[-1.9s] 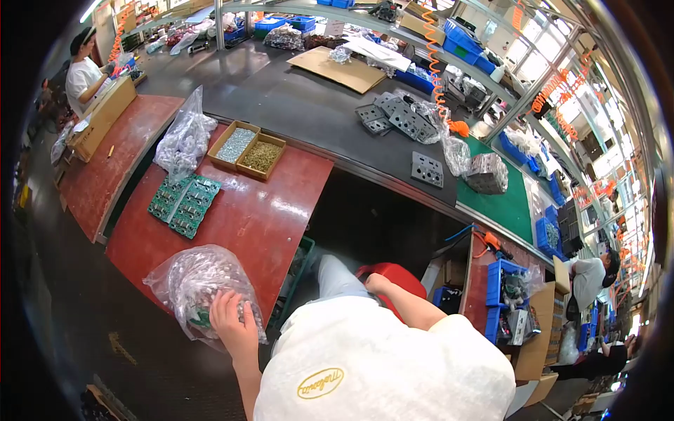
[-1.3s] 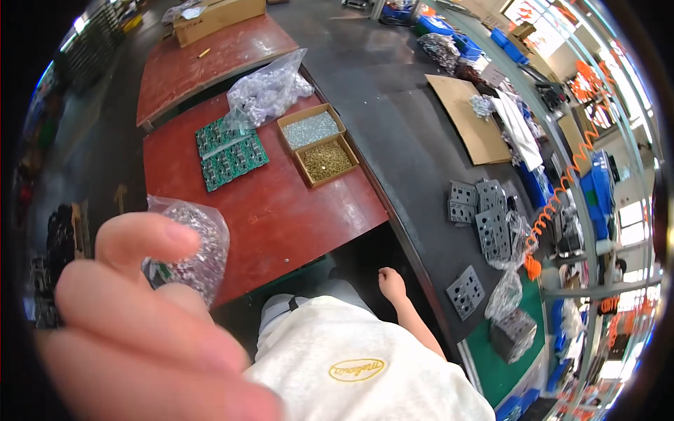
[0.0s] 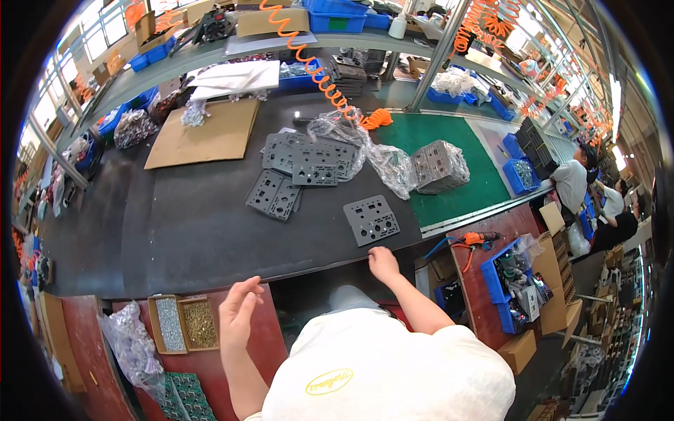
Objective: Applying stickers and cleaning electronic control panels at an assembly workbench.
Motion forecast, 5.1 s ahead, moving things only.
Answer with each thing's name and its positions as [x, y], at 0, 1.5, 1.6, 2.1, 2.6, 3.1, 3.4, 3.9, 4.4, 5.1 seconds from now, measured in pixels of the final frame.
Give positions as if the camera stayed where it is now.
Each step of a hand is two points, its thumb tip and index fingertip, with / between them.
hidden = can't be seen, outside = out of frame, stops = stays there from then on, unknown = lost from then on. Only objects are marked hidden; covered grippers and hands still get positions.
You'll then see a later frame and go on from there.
grey perforated metal panel: [371, 220] [347, 226] [347, 226] [328, 241] [325, 248] [324, 248] [326, 235] [329, 232] [331, 229] hidden
grey perforated metal panel: [321, 163] [321, 163] [321, 163] [321, 163] [312, 169] [311, 167] [339, 164] [365, 191] hidden hidden
left hand: [254, 295]/[259, 280] [330, 230]/[328, 226] [329, 230]/[327, 226] [311, 247]/[310, 242] [308, 252]/[304, 250] [313, 254]/[306, 251] [311, 248]/[306, 244] [313, 248]/[309, 245] [292, 313]/[291, 312] [342, 342]/[347, 347]
right hand: [371, 256]/[371, 253] [371, 210]/[368, 211] [370, 210]/[367, 211] [344, 191]/[342, 190] [326, 184]/[330, 188] [326, 181]/[335, 185] [357, 176]/[362, 173] [391, 195]/[397, 183] [375, 209]/[379, 202] [366, 200]/[364, 196]

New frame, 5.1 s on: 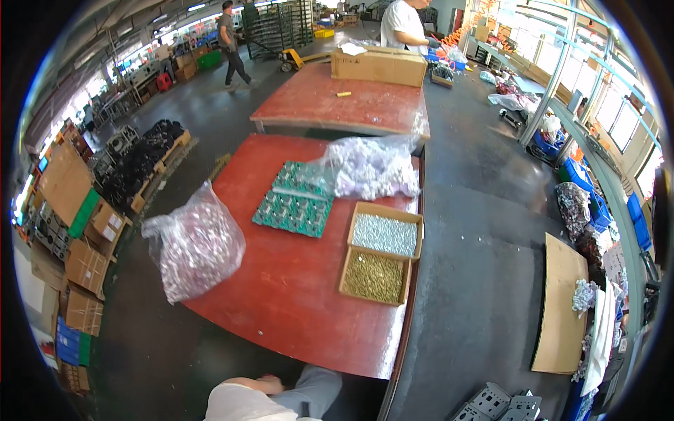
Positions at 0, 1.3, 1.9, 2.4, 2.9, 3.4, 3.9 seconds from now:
left hand: [284, 389]/[276, 387] [307, 379]/[306, 378] [305, 379]/[303, 379] outside outside outside outside

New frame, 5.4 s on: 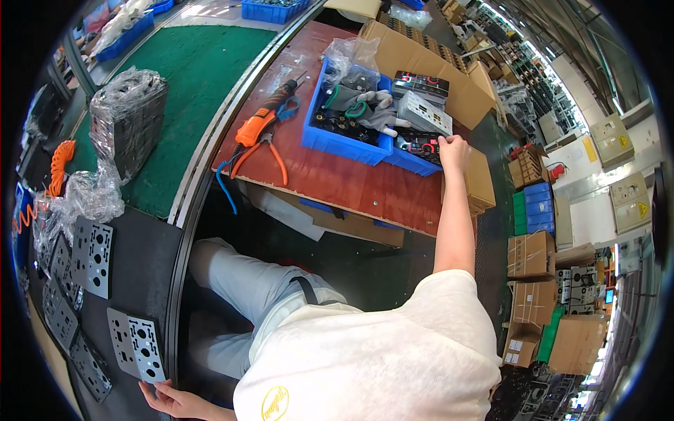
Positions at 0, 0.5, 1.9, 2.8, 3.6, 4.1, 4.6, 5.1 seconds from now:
black and red faceplate sticker: [421, 145] [420, 142] [150, 241] [193, 366] [209, 368] [207, 367] [191, 357] [190, 364]
black and red faceplate sticker: hidden [420, 144] [150, 243] [133, 266] stops
white sticker backing paper: hidden hidden hidden hidden hidden hidden [190, 385] [191, 416]
left hand: [152, 386]/[139, 384] [158, 385]/[145, 382] [176, 397]/[161, 396] [203, 373]/[204, 371] [216, 370]/[218, 366] [214, 371]/[217, 367] [202, 402]/[195, 393] outside/[172, 413]
right hand: [441, 137]/[448, 141] [439, 133]/[449, 138] [143, 217]/[147, 211] [207, 363]/[187, 369] [214, 364]/[202, 369] [214, 365]/[201, 369] [189, 345]/[193, 351] [182, 348]/[185, 355]

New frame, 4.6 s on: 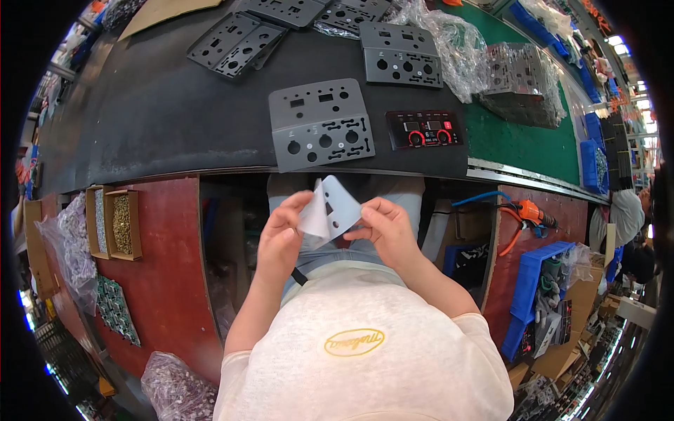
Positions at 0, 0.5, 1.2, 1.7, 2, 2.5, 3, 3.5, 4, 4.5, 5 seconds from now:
black and red faceplate sticker: [341, 207] [327, 204] [320, 147] [316, 165] [325, 150] [317, 100] [318, 106] stops
white sticker backing paper: [314, 216] [265, 221] [277, 202] [250, 201] [246, 175] [241, 121] [252, 124] [253, 128] [254, 131] [254, 130] [247, 130]
left hand: [294, 235]/[298, 220] [241, 213]/[257, 192] [308, 196]/[306, 196] [277, 205]/[272, 204] [271, 177]/[267, 178] [265, 116]/[264, 117] [273, 122]/[260, 114] [272, 126]/[258, 120] stops
right hand: [365, 208]/[357, 213] [365, 202]/[355, 206] [337, 200]/[347, 195] [387, 152]/[392, 140] [381, 142]/[379, 135] [373, 102]/[370, 98] [373, 108]/[379, 98] [373, 111]/[378, 101] [373, 115]/[380, 103] stops

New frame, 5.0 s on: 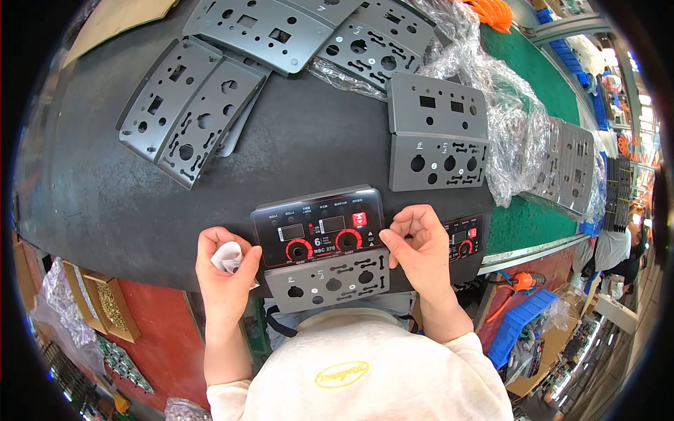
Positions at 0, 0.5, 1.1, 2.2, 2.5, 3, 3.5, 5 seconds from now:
grey perforated metal panel: [324, 262] [324, 262] [324, 262] [321, 264] [326, 277] [332, 328] [342, 354] [345, 338]
black and red faceplate sticker: [318, 228] [316, 226] [320, 227] [319, 224] [325, 232] [331, 280] [342, 322] [336, 290]
white sticker backing paper: [227, 257] [224, 258] [246, 256] [238, 270] [254, 281] [243, 318] [239, 354] [260, 328]
left hand: [257, 250]/[233, 241] [251, 250]/[229, 239] [281, 267]/[248, 236] [252, 260]/[242, 228] [255, 269]/[257, 234] [253, 313]/[251, 286] [275, 348]/[268, 341] [258, 317]/[268, 282]
right hand: [385, 232]/[398, 218] [380, 233]/[391, 220] [386, 229]/[398, 215] [377, 235]/[387, 216] [373, 243]/[388, 213] [385, 277]/[402, 235] [400, 292]/[422, 270] [403, 274]/[396, 251]

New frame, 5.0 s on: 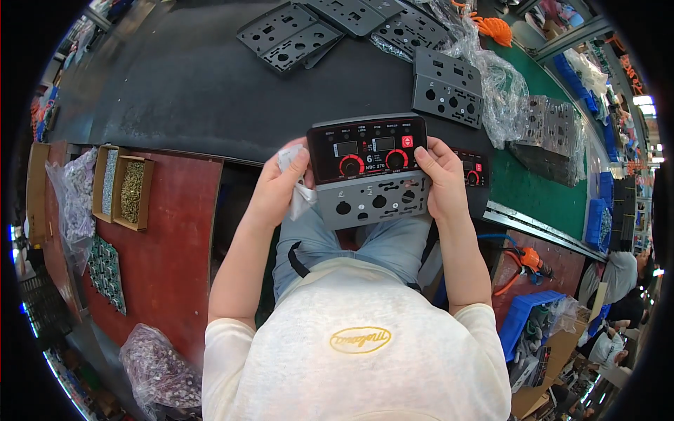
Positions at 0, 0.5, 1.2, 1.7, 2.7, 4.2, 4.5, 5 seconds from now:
grey perforated metal panel: [371, 180] [367, 177] [362, 162] [363, 145] [350, 158] [350, 121] stops
black and red faceplate sticker: [369, 149] [367, 148] [373, 141] [377, 130] [373, 118] [343, 131] [357, 172] [356, 107]
white sticker backing paper: [295, 177] [306, 185] [335, 202] [345, 205] [307, 160] [275, 186] [269, 196] [272, 136]
left hand: [304, 149]/[317, 139] [339, 185]/[331, 154] [367, 205]/[353, 173] [373, 203]/[360, 171] [336, 149]/[330, 145] [309, 178]/[307, 179] [300, 199]/[295, 197] [299, 128]/[296, 118]
right hand: [420, 148]/[415, 139] [416, 149]/[422, 132] [361, 188]/[367, 165] [374, 191]/[384, 185] [379, 143]/[380, 145] [342, 210]/[347, 186] [411, 172]/[412, 162] [418, 115]/[424, 103]

